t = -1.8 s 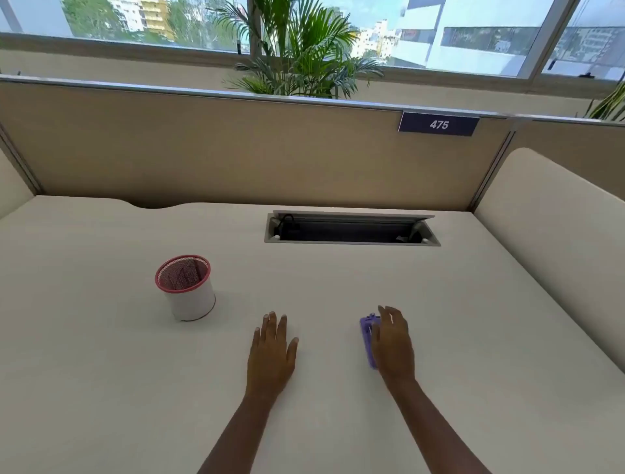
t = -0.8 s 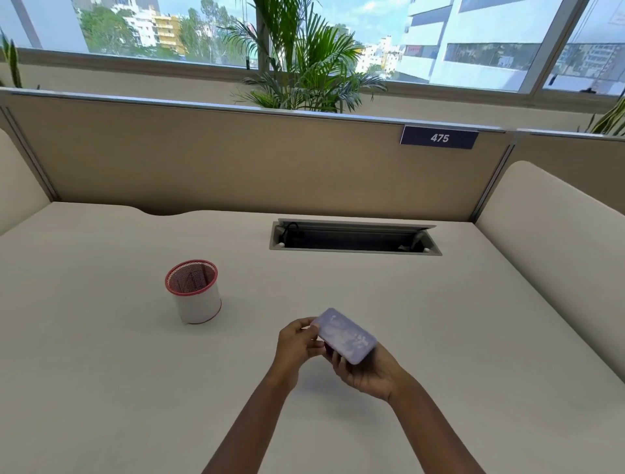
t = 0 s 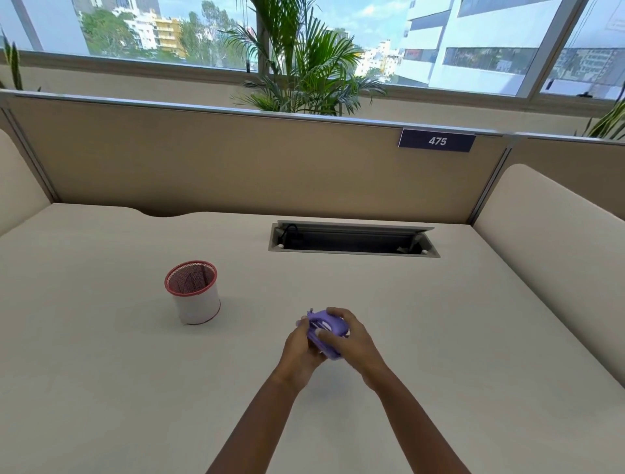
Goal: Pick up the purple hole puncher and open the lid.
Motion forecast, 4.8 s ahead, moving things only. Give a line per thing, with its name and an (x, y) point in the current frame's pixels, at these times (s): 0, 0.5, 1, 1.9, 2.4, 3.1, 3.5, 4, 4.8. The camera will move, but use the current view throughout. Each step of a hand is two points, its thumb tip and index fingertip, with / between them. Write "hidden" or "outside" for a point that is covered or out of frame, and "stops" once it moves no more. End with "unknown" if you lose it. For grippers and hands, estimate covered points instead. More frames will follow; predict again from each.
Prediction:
purple hole puncher: (327, 332) (298, 327) (300, 328) (314, 337) (316, 340) (330, 318) (335, 316) (328, 319) (330, 308)
left hand: (309, 316)/(328, 316) (280, 308)/(302, 306) (285, 306)/(305, 309) (299, 312)/(314, 322) (299, 315)/(315, 319) (316, 319)/(331, 311) (326, 320)/(334, 310) (310, 315)/(330, 309) (308, 307)/(329, 301)
right hand: (317, 331)/(324, 310) (321, 335)/(303, 336) (325, 333)/(311, 337) (325, 301)/(317, 306) (316, 321)/(311, 322) (333, 299)/(329, 303) (336, 299)/(334, 301) (329, 301)/(328, 304) (339, 296)/(325, 296)

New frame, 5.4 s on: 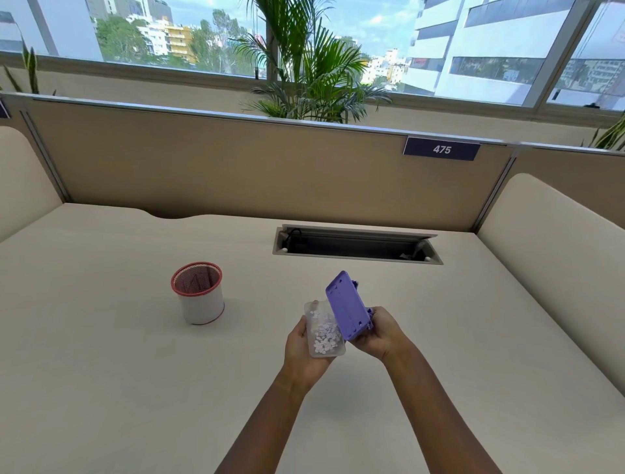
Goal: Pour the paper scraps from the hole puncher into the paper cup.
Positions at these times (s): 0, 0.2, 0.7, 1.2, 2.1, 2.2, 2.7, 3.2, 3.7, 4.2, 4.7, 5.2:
purple hole puncher: (349, 306) (347, 308) (366, 333) (373, 348) (377, 342) stops
translucent hole puncher lid: (323, 329) (324, 328) (311, 325) (311, 323) (305, 312) (302, 312) (289, 293) (243, 273) (209, 271) (200, 274) stops
left hand: (314, 313)/(335, 306) (313, 311)/(334, 306) (300, 312)/(323, 308) (301, 312)/(323, 307) (294, 307)/(315, 298) (292, 308)/(315, 299) (258, 285)/(247, 273) (216, 286)/(177, 264) stops
right hand: (355, 312)/(347, 306) (354, 309)/(342, 306) (379, 316)/(371, 322) (385, 330)/(379, 339) (296, 327)/(321, 307) (292, 332)/(317, 306) (286, 310)/(305, 295) (241, 288)/(260, 268) (213, 286)/(225, 260) (209, 283)/(203, 257) (208, 280)/(190, 258) (214, 276)/(191, 257)

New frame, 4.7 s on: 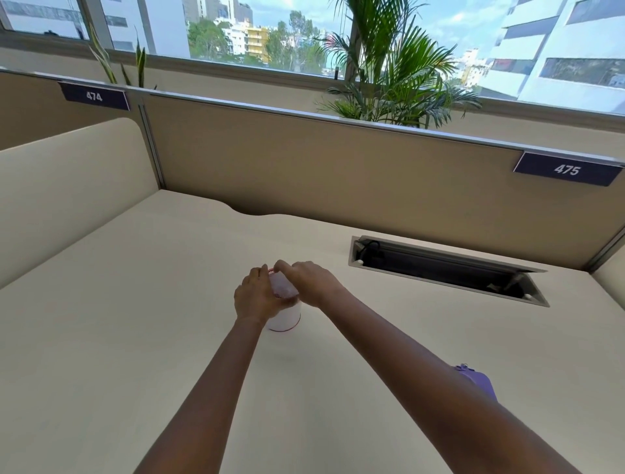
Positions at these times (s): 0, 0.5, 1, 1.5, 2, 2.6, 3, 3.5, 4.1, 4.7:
translucent hole puncher lid: (283, 284) (285, 285) (295, 273) (289, 270) (287, 282) (289, 280) (306, 279) (309, 279) (289, 281) (307, 279)
right hand: (295, 290)/(279, 264) (302, 287)/(281, 264) (307, 290)/(301, 259) (303, 289)/(291, 256) (303, 289)/(282, 264) (317, 290)/(292, 265) (316, 311)/(322, 274) (331, 300)/(320, 266) (320, 287)/(290, 262) (321, 311)/(324, 272)

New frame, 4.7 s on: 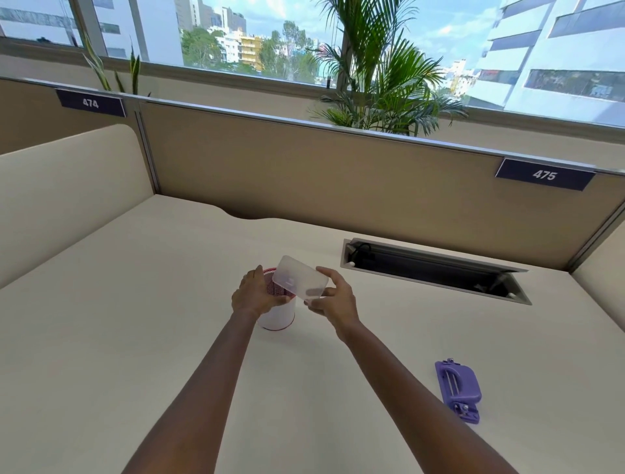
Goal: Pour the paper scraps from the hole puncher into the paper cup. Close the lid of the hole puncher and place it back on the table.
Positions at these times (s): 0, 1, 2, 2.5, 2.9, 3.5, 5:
purple hole puncher: (458, 390) (458, 390) (427, 378) (383, 362) (384, 361) (383, 362) (369, 360)
translucent hole puncher lid: (300, 279) (349, 321) (361, 353) hidden hidden hidden hidden
left hand: (290, 296)/(257, 265) (330, 308)/(353, 305) (346, 332)/(370, 336) (358, 340)/(383, 340) (357, 341)/(384, 342) (357, 343)/(383, 344) (343, 330)/(364, 332)
right hand: (313, 308)/(316, 272) (352, 361)/(364, 323) (432, 372)/(428, 369) (388, 353)/(382, 343) (387, 352)/(386, 340) (387, 354)/(385, 342) (386, 378)/(378, 374)

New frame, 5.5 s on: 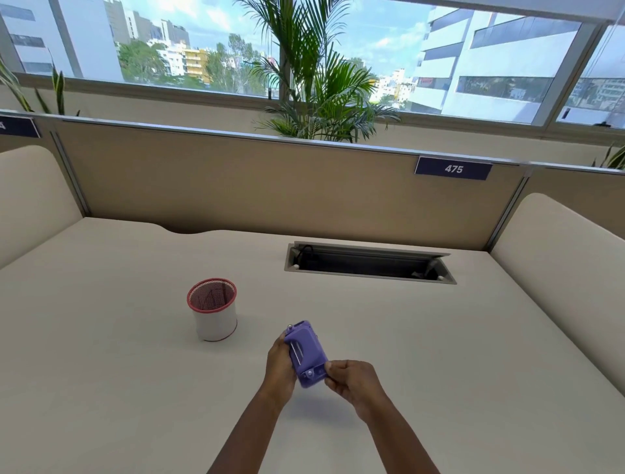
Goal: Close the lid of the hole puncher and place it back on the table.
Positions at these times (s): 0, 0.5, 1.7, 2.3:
purple hole puncher: (306, 354) (327, 351) (391, 366) (404, 367)
left hand: (292, 332)/(306, 334) (315, 346)/(324, 353) (318, 366)/(323, 357) (306, 364)/(303, 337)
right hand: (324, 370)/(323, 371) (336, 370)/(327, 365) (391, 362)/(397, 366) (409, 361)/(415, 365)

